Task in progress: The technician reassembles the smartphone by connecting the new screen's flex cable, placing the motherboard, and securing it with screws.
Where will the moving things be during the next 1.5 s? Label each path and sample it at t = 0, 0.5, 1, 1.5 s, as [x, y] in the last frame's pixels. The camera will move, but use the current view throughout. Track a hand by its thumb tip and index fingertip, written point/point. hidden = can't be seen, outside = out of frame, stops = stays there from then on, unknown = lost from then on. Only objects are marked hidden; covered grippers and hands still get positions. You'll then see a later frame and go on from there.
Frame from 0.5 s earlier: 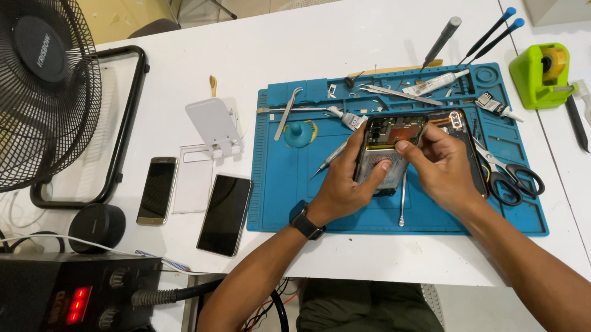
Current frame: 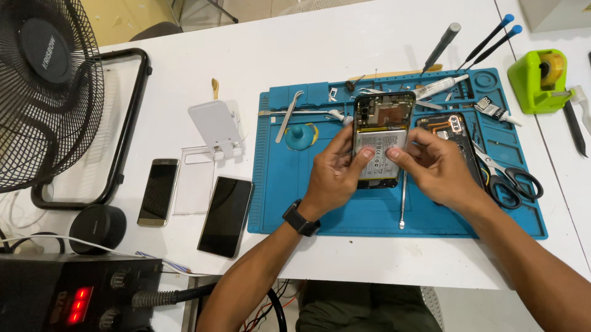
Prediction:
opened smartphone with exposed battery: [381, 140] [384, 139] [356, 170] [357, 167]
left hand: [373, 151]/[363, 117] [366, 147]/[366, 120] [350, 158]/[350, 150] [369, 189]/[353, 138]
right hand: [382, 152]/[384, 151] [390, 148]/[397, 153] [459, 130]/[454, 116] [452, 185]/[436, 138]

